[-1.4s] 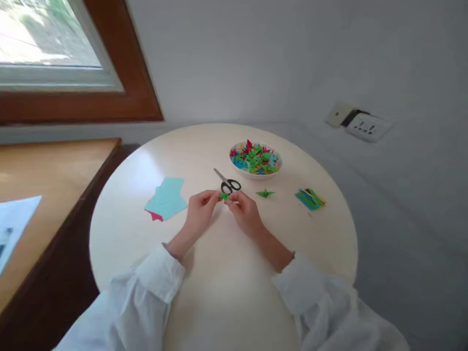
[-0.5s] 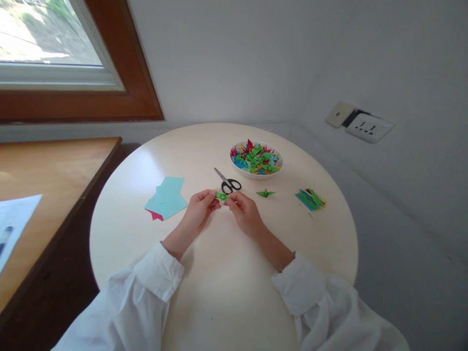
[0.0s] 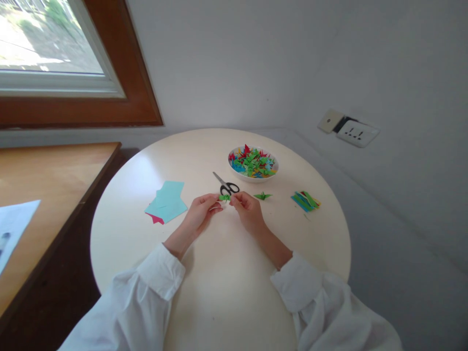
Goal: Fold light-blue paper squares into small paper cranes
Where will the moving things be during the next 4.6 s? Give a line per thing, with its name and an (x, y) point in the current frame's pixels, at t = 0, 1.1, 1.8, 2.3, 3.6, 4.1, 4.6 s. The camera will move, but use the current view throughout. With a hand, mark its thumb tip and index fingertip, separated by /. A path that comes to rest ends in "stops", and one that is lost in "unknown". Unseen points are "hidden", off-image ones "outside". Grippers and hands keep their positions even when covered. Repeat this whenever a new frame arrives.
small green paper crane: (225, 198) (274, 203) stops
single light-blue paper square: (166, 208) (166, 208) (166, 208) (166, 208) (166, 208) (166, 202) (214, 204)
pair of light-blue paper squares: (172, 191) (172, 191) (172, 191) (174, 192) (148, 181) (142, 182) (152, 183)
left hand: (221, 197)/(222, 200) (219, 197)/(219, 199) (201, 190)/(202, 190) (175, 204)/(173, 191) (156, 185)/(156, 188) (152, 183)/(154, 187) (164, 185)/(162, 191)
right hand: (232, 197)/(231, 202) (283, 198)/(278, 203) (289, 196)/(285, 197) (290, 196)/(285, 196) (173, 212)/(173, 203) (177, 204)/(175, 197) (220, 208)/(218, 199)

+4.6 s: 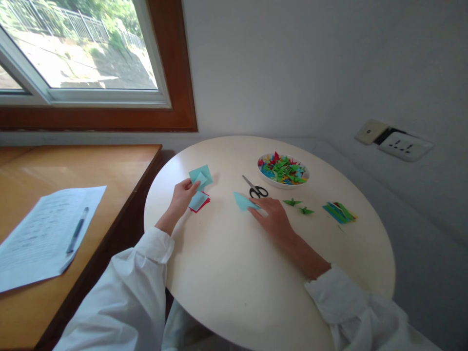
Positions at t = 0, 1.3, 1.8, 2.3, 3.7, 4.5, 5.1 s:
single light-blue paper square: (246, 203) (267, 203) (231, 202) (229, 204) (234, 201) stops
pair of light-blue paper squares: (201, 177) (231, 204) (235, 195) stops
stack of light-blue and red paper squares: (198, 201) (198, 201) (203, 198) (204, 199) (199, 195) (199, 195) (191, 189)
red paper square: (205, 202) (205, 202) (205, 202) (214, 200) (204, 200) (206, 193) (198, 200)
left hand: (203, 182)/(199, 187) (217, 202)/(221, 198) (206, 204)/(202, 192) (206, 203)/(202, 192) (195, 195)/(196, 190) (196, 201)/(196, 190) (191, 194)/(188, 186)
right hand: (250, 207)/(248, 200) (268, 207)/(266, 199) (236, 205)/(234, 199) (233, 212)/(230, 206) (204, 211)/(203, 204) (205, 210)/(203, 200) (203, 206)/(199, 196)

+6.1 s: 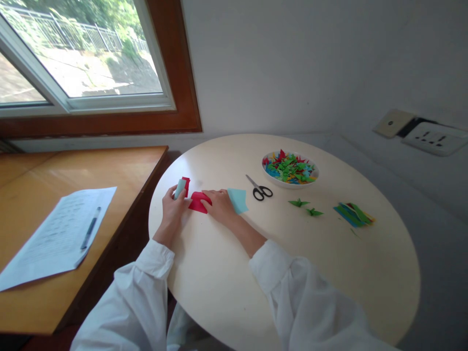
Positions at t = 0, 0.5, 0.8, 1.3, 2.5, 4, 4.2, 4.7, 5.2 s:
single light-blue paper square: (238, 202) (238, 202) (238, 202) (238, 202) (227, 207) (263, 235) stops
stack of light-blue and red paper squares: (181, 187) (182, 187) (184, 188) (187, 188) (205, 193) stops
red paper square: (200, 202) (200, 204) (202, 200) (205, 195) (212, 197) stops
left hand: (188, 188)/(184, 186) (188, 189)/(185, 186) (189, 190)/(187, 186) (191, 190)/(189, 185) (206, 197)/(206, 189) (251, 239)/(252, 243) (251, 244)/(253, 247) (248, 239)/(252, 231) (249, 242)/(258, 241)
right hand: (202, 200)/(199, 194) (202, 209)/(200, 209) (200, 212)/(199, 208) (200, 215)/(197, 205) (232, 210)/(230, 198) (270, 256)/(267, 244) (273, 251)/(267, 249) (272, 235)/(269, 241) (270, 232)/(270, 237)

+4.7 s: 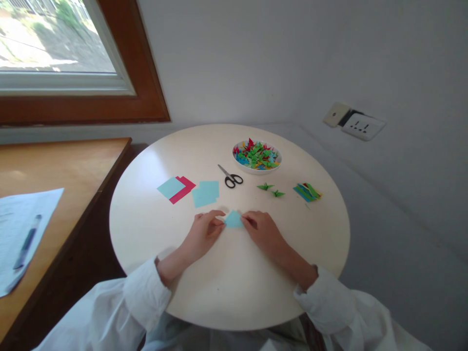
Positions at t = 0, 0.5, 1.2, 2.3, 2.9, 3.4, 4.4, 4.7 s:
left hand: (221, 226)/(225, 218) (222, 229)/(231, 227) (221, 231)/(231, 227) (222, 232)/(231, 226) (224, 236)/(229, 227) (222, 240)/(225, 232) (222, 238)/(223, 235) (221, 239)/(223, 236)

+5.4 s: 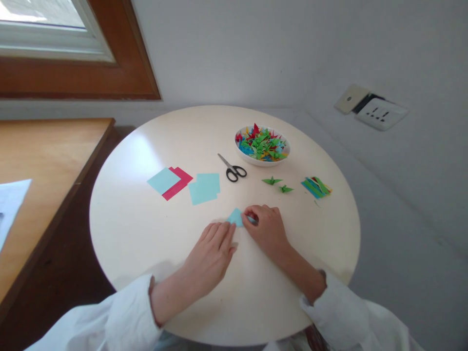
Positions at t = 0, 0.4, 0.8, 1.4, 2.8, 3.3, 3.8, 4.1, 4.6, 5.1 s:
left hand: (235, 246)/(237, 228) (241, 247)/(241, 222) (243, 245)/(243, 224) (251, 244)/(246, 222) (254, 242)/(251, 219) (256, 242)/(255, 219) (253, 243)/(248, 221) (241, 245)/(236, 224) (229, 249)/(226, 226) (228, 249)/(226, 225)
right hand: (245, 214)/(245, 219) (245, 213)/(245, 218) (255, 209)/(249, 206) (263, 212)/(252, 207) (268, 212)/(258, 207) (266, 213)/(256, 208) (261, 230)/(248, 219) (260, 232)/(246, 219) (243, 238)/(235, 224) (252, 223)/(250, 214)

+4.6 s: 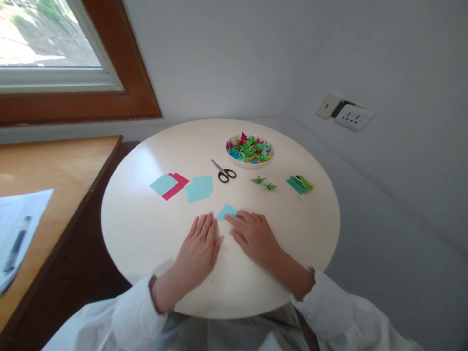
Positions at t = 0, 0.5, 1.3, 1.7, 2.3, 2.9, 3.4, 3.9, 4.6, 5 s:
single light-blue paper square: (227, 212) (230, 213) (228, 215) (225, 218) (226, 219) (227, 221) (224, 218) stops
left hand: (221, 240)/(219, 221) (220, 240)/(218, 221) (216, 229)/(220, 217) (216, 229)/(224, 225) (217, 230)/(223, 230) (217, 232)/(221, 231) (214, 227)/(218, 230) (213, 226)/(215, 232) stops
right hand: (234, 230)/(226, 219) (241, 217)/(240, 210) (238, 218)/(236, 219) (234, 228)/(230, 225) (246, 233)/(231, 222) (239, 227)/(233, 228) (233, 219)/(234, 224) (231, 216)/(233, 221) stops

